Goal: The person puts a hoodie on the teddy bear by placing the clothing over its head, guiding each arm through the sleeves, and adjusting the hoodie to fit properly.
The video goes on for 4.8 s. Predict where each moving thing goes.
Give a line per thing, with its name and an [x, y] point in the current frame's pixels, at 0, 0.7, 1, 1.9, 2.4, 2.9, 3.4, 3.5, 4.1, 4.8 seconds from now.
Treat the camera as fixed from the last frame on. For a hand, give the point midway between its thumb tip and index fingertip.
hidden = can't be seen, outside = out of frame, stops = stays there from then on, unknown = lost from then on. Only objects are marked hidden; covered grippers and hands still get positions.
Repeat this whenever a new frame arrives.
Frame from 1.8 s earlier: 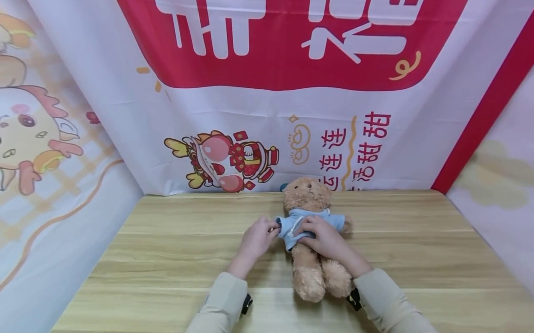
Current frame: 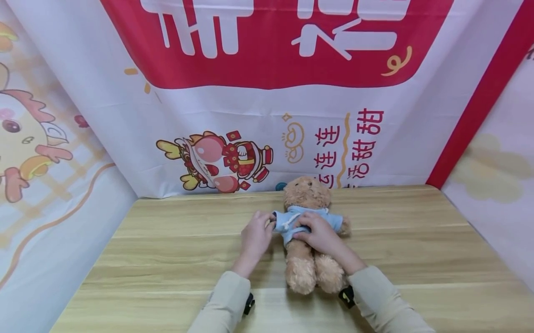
left hand: [272, 221] [274, 219] [277, 221] [265, 216] [266, 223] [260, 217] [267, 214] [269, 215] stops
right hand: [288, 233] [288, 233] [285, 230] [279, 227] [280, 228] [282, 229] [284, 223] [296, 215] [325, 215] [323, 210]

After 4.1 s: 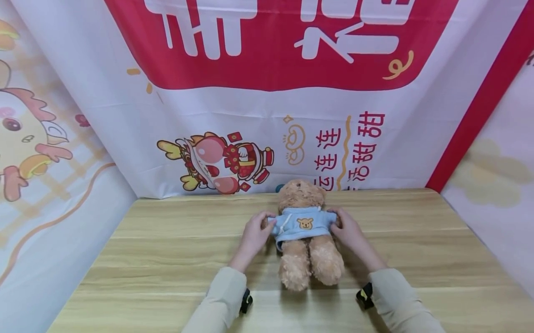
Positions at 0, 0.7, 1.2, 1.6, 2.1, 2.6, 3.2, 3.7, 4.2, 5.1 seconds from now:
left hand: [273, 218] [272, 217] [269, 218] [268, 221] [269, 221] [270, 219] [270, 221] [275, 224] [282, 237] [279, 244]
right hand: [326, 217] [324, 212] [329, 213] [327, 219] [326, 215] [330, 219] [326, 218] [320, 233] [319, 235] [321, 237]

